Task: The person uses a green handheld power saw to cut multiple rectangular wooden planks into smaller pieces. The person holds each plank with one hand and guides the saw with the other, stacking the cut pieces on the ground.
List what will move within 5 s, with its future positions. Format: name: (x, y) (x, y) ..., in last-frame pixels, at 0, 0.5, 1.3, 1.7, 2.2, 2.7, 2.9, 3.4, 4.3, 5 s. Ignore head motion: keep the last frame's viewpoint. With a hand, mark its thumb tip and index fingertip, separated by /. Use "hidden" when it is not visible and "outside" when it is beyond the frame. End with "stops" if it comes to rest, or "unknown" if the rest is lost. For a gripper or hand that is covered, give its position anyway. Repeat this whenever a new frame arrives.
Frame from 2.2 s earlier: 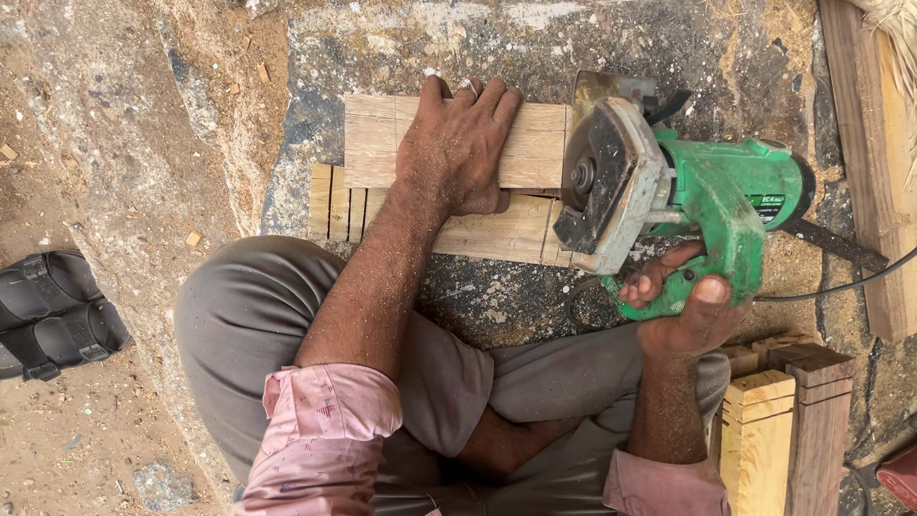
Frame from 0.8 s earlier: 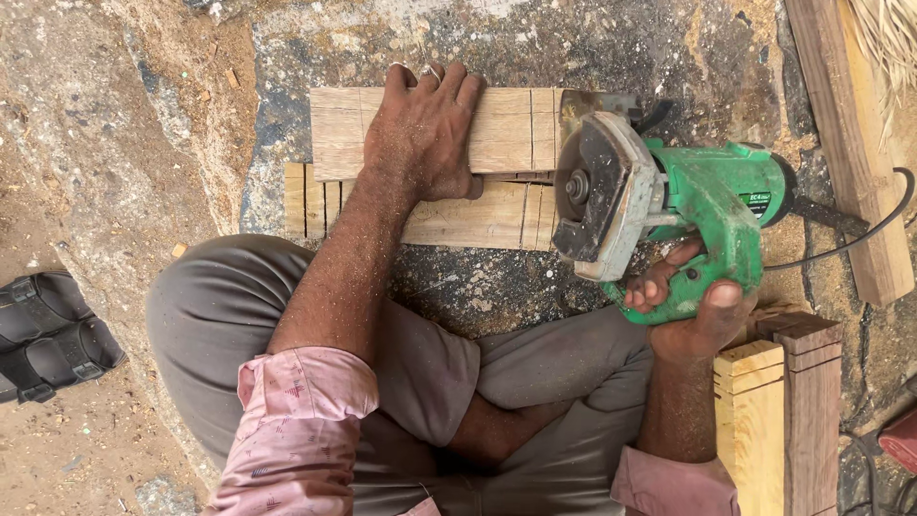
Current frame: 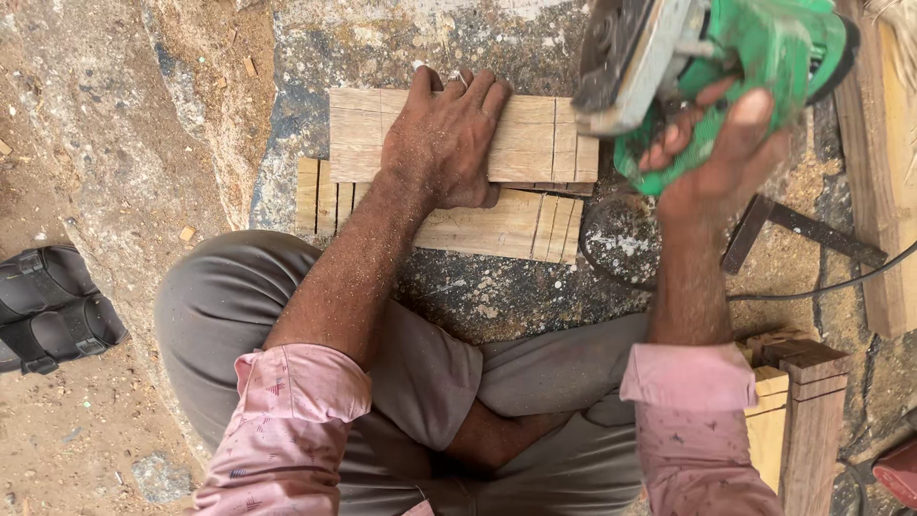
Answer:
green handheld power saw: (709, 57) (730, 204) (707, 217) (824, 256) (675, 263) (661, 235) (659, 234) (658, 232) (663, 219) (668, 192)
pale beige grooved plank: (464, 138) (462, 128) (434, 133) (455, 148) (442, 147) (456, 145) stops
left hand: (489, 194)/(492, 88) (481, 191)/(481, 85) (410, 151)/(430, 159) (470, 198)/(448, 236) (469, 207)/(464, 99) (466, 199)/(478, 94) (467, 197)/(480, 92) (465, 192)/(483, 87) stops
right hand: (759, 101)/(714, 88) (886, 225)/(845, 175) (826, 242)/(826, 241) outside/(850, 271) (816, 340)/(697, 310) (747, 351)/(666, 303) (741, 352)/(661, 306) (730, 349)/(658, 304) (738, 332)/(664, 302) (745, 303)/(674, 277)

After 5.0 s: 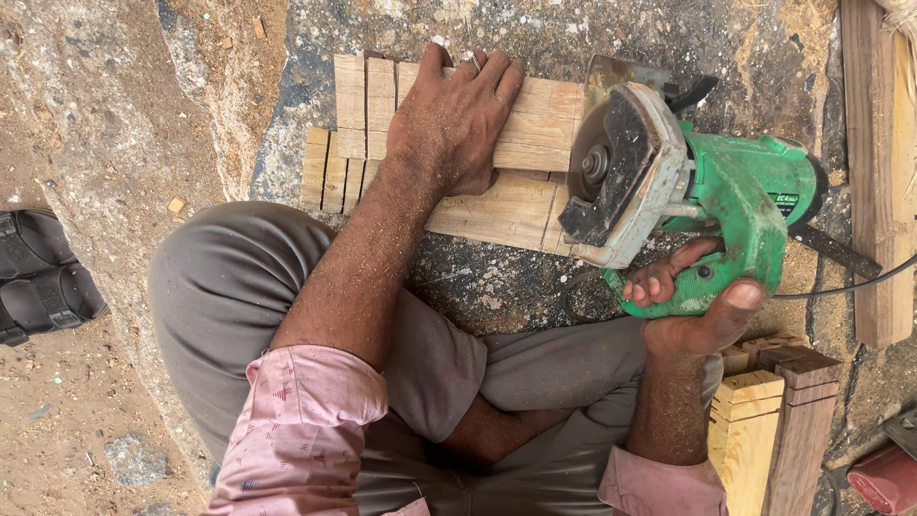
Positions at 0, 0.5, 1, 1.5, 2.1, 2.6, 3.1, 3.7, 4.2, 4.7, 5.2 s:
green handheld power saw: (688, 183) (686, 178) (682, 180) (685, 160) (700, 98) (703, 225) (689, 186) (739, 77) (699, 220) (677, 213) (670, 218)
pale beige grooved plank: (476, 119) (474, 119) (474, 124) (475, 130) (471, 127) (468, 123) (468, 126) (466, 129) (507, 132) (558, 152) (551, 146)
left hand: (478, 174)/(508, 59) (478, 172)/(506, 63) (478, 175)/(505, 67) (477, 176)/(501, 70) (477, 178)/(500, 70) (480, 180)/(493, 70) (476, 181)/(498, 70) (477, 186)/(486, 76) (495, 134)/(542, 91) (531, 147)/(579, 157) (525, 138)/(587, 112)
right hand: (763, 298)/(687, 271) (767, 289)/(684, 265) (763, 288)/(683, 267) (767, 261)/(686, 245) (763, 176)/(708, 141) (795, 331)/(705, 282) (738, 284)/(689, 250) outside/(804, 59) (837, 229)/(810, 222) (789, 234)/(784, 236) (776, 239)/(771, 238)

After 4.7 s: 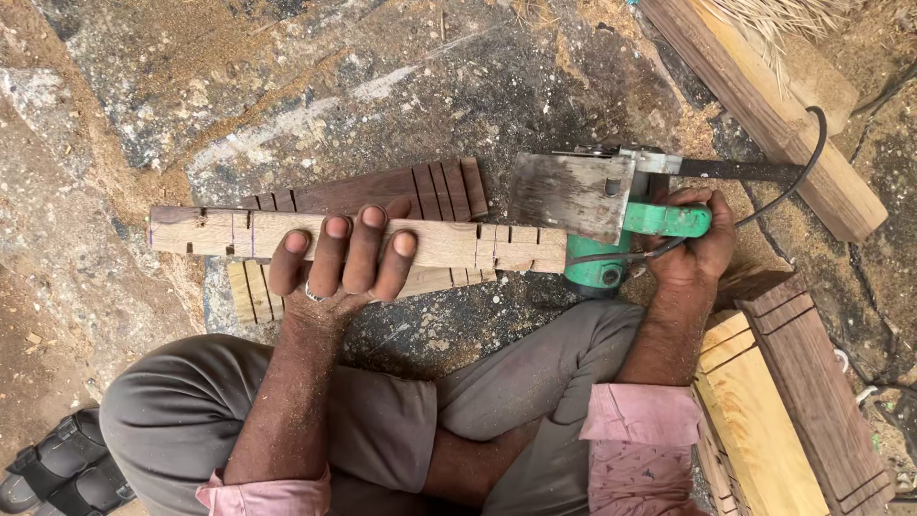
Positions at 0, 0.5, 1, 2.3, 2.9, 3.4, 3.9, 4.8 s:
green handheld power saw: (609, 208) (608, 214) (604, 210) (607, 197) (603, 202) (597, 202) (595, 198) (644, 175)
pale beige grooved plank: (358, 239) (366, 229) (363, 266) (406, 290) (373, 266) stops
dark brown plank with pale edge: (365, 198) (365, 198) (365, 198) (365, 198) (365, 198) (319, 131) (342, 159) (338, 206)
left hand: (385, 225)/(395, 229) (389, 215)/(389, 193) (405, 318)/(385, 210) (457, 335)/(411, 250) (413, 320)/(389, 224) (328, 179)/(266, 88) (334, 170)/(310, 130) (401, 227)/(338, 143)
right hand: (720, 191)/(712, 196) (714, 198)/(704, 201) (714, 191)/(709, 201) (721, 180)/(711, 191) (716, 182)/(709, 193) (703, 180)/(699, 193) (707, 177)/(697, 187) (714, 200)/(684, 183)

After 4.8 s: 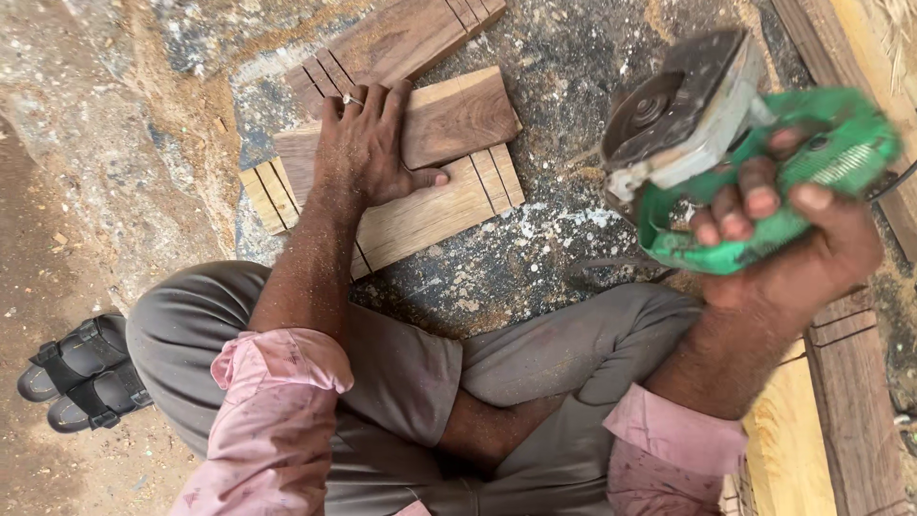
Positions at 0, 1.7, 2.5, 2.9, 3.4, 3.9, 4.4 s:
green handheld power saw: (738, 158) (578, 171) (577, 172) (577, 162) (576, 143) (559, 108) (545, 75)
right hand: (820, 197)/(785, 174) (648, 264)/(595, 245) (644, 259)/(595, 244) (650, 252)/(598, 237) (648, 227)/(597, 216) (640, 171)/(592, 173) (622, 128)/(575, 139)

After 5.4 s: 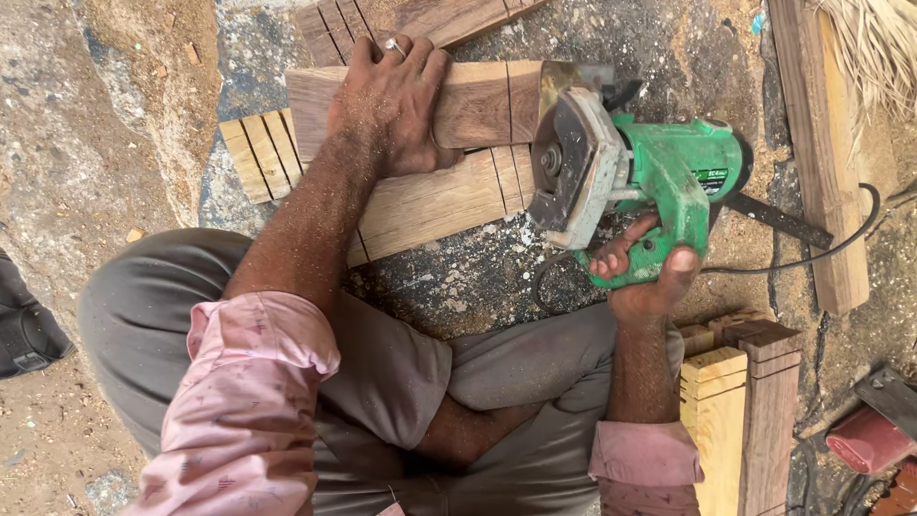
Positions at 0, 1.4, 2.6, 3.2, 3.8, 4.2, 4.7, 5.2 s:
green handheld power saw: (638, 175) (677, 200) (653, 202) (663, 192) (737, 178) (663, 162) (612, 168) (616, 163)
dark brown plank with pale edge: (423, 109) (427, 112) (496, 145) (424, 77) (407, 102) (419, 97) stops
left hand: (453, 168)/(432, 62) (462, 171)/(427, 64) (504, 151)/(543, 163) (460, 58)/(385, 87) (449, 168)/(441, 47) (455, 162)/(429, 49) (448, 157)/(427, 52) (451, 152)/(431, 49)
right hand: (691, 256)/(636, 239) (775, 229)/(788, 226) (749, 221)/(755, 225) (763, 211)/(768, 215) (802, 194)/(752, 193) (780, 243)/(684, 219) (683, 242)/(623, 228) (680, 240)/(626, 228)

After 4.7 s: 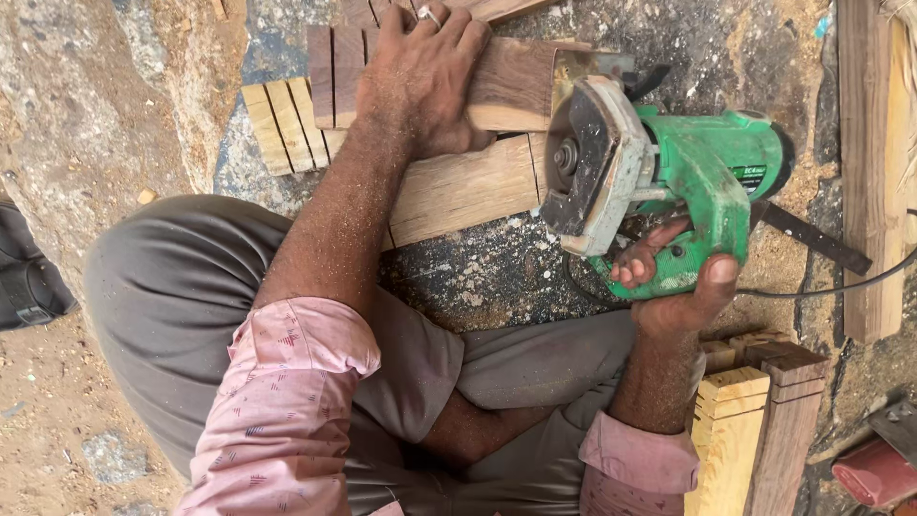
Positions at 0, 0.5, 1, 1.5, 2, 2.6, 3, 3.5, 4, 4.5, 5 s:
green handheld power saw: (662, 172) (667, 167) (668, 159) (665, 146) (668, 127) (666, 106) (667, 80) (676, 4) (714, 149) (698, 137) (707, 3)
right hand: (734, 264)/(664, 239) (731, 261)/(668, 239) (728, 248)/(669, 228) (730, 233)/(670, 215) (733, 213)/(673, 197) (740, 187)/(674, 175) (740, 161)/(675, 152) (747, 55)/(687, 44) (842, 247)/(745, 183) (738, 213)/(706, 195) (760, 19)/(719, 29)

